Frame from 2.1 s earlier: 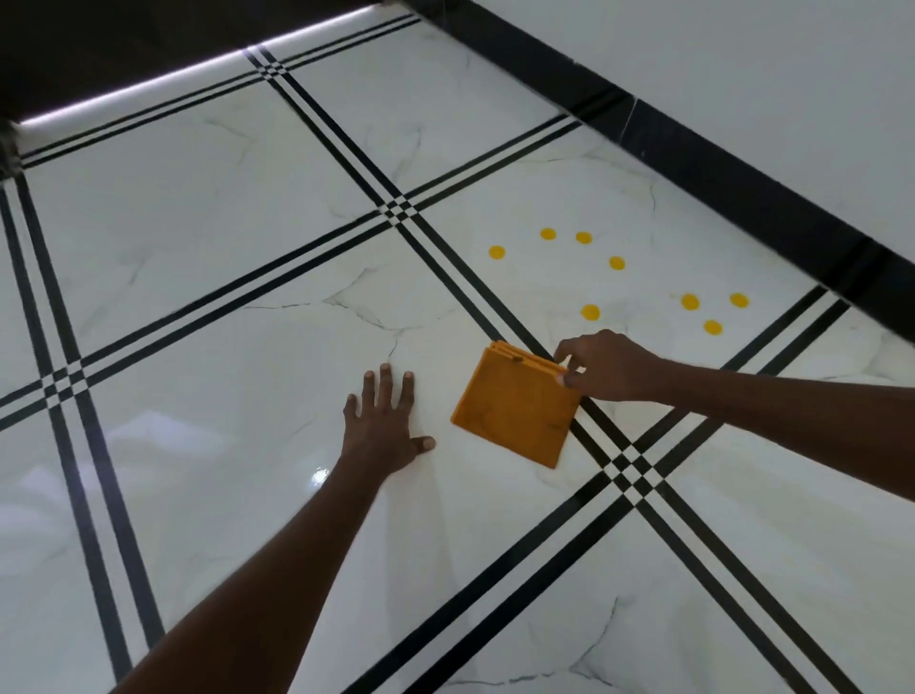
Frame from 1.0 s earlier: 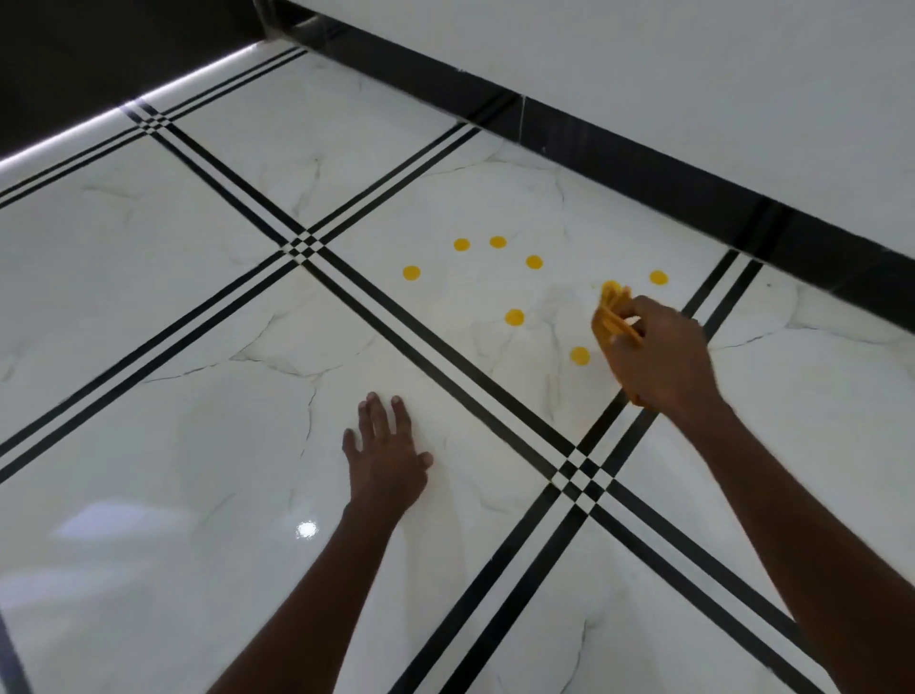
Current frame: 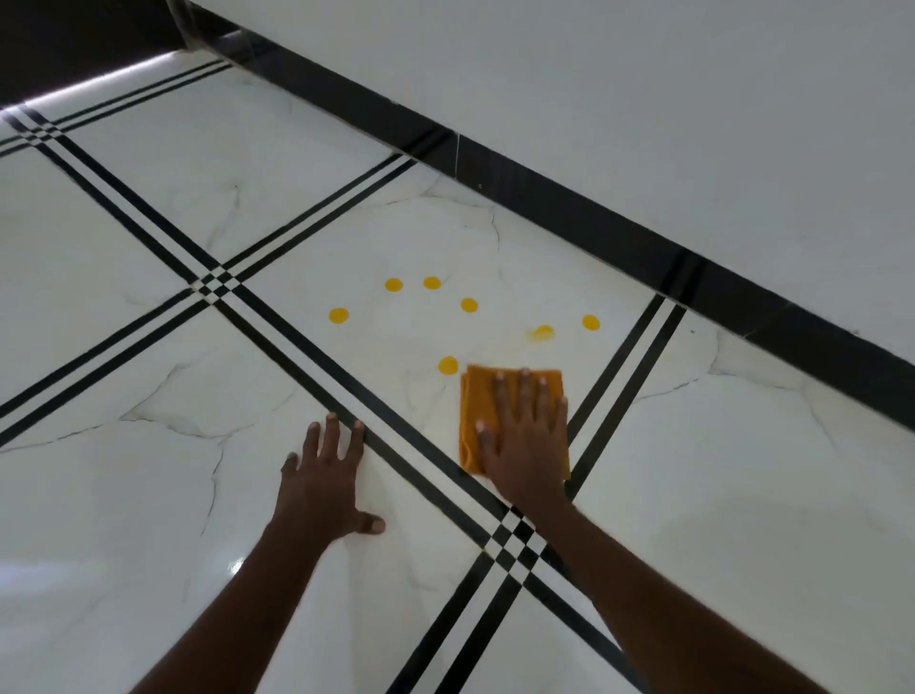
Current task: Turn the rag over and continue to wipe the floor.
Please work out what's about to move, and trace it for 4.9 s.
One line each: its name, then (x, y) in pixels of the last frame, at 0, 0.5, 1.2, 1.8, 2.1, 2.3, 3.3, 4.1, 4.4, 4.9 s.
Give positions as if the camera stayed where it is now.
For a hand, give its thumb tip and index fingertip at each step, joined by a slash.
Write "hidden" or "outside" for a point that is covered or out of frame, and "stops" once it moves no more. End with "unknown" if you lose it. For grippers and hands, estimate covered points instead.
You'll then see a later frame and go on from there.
orange rag: (513, 421) (557, 317) (437, 380) (435, 323) (509, 353) (457, 289) (445, 308) (371, 315) (498, 340) (490, 392)
left hand: (386, 520)/(356, 416) (378, 506)/(357, 405) (327, 473)/(291, 388) (312, 445)/(278, 349) stops
right hand: (485, 423)/(509, 381) (529, 314)/(557, 297) (409, 385)/(428, 345) (407, 325)/(430, 298) (480, 352)/(505, 325) (421, 288)/(449, 272) (411, 309)/(429, 285) (345, 319)/(361, 290) (470, 343)/(486, 312) (462, 399)/(470, 356)

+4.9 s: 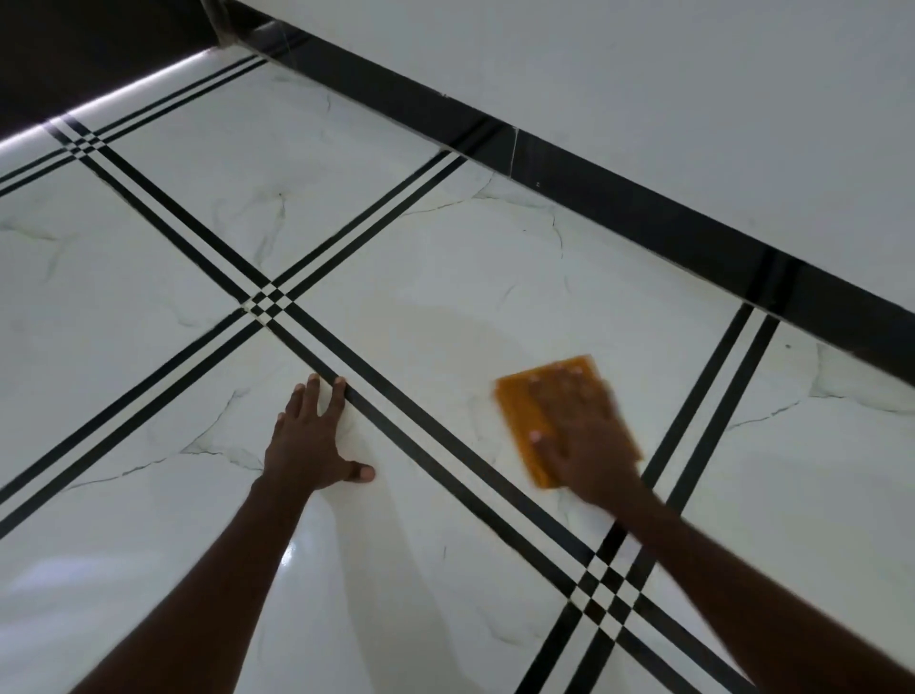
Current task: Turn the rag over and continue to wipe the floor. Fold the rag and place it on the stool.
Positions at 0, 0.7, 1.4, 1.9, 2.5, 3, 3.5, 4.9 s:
orange rag: (566, 421) (661, 522) (398, 361) hidden hidden hidden hidden hidden
left hand: (376, 471)/(335, 373) (439, 504)/(394, 429) (298, 438)/(297, 422) unknown
right hand: (536, 429)/(541, 379) (610, 523)/(651, 467) (393, 347)/(370, 341) unknown

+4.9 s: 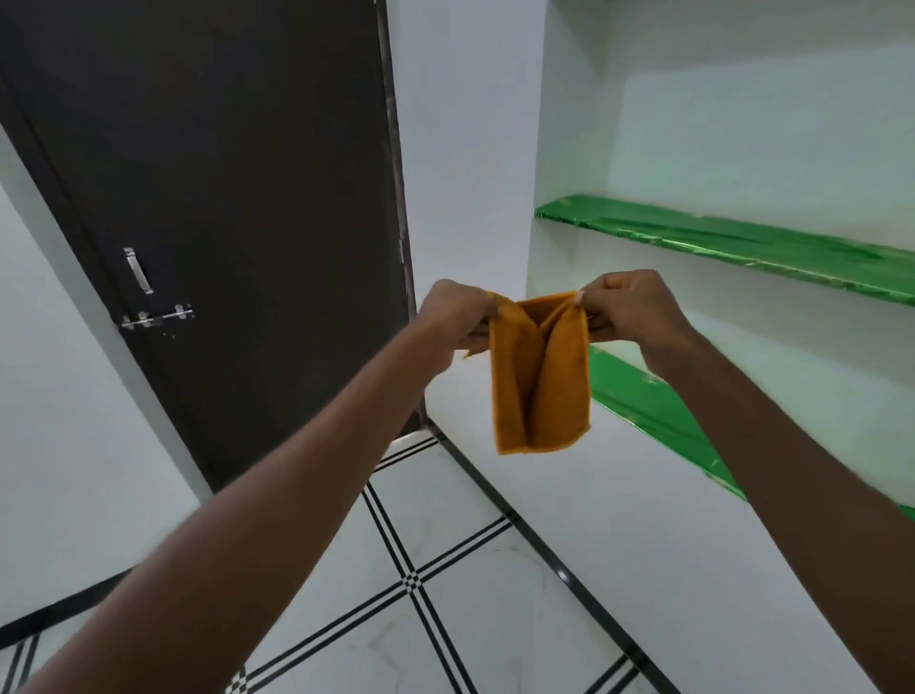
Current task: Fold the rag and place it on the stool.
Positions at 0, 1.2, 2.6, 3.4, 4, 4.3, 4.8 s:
orange rag: (539, 372) (503, 273) (561, 401) outside hidden hidden hidden
left hand: (497, 306)/(498, 312) (388, 203)/(384, 207) (587, 327)/(578, 319) (537, 526)/(547, 523) unknown
right hand: (579, 301)/(578, 309) (633, 194)/(642, 196) (659, 290)/(608, 339) (648, 665)/(639, 641) unknown

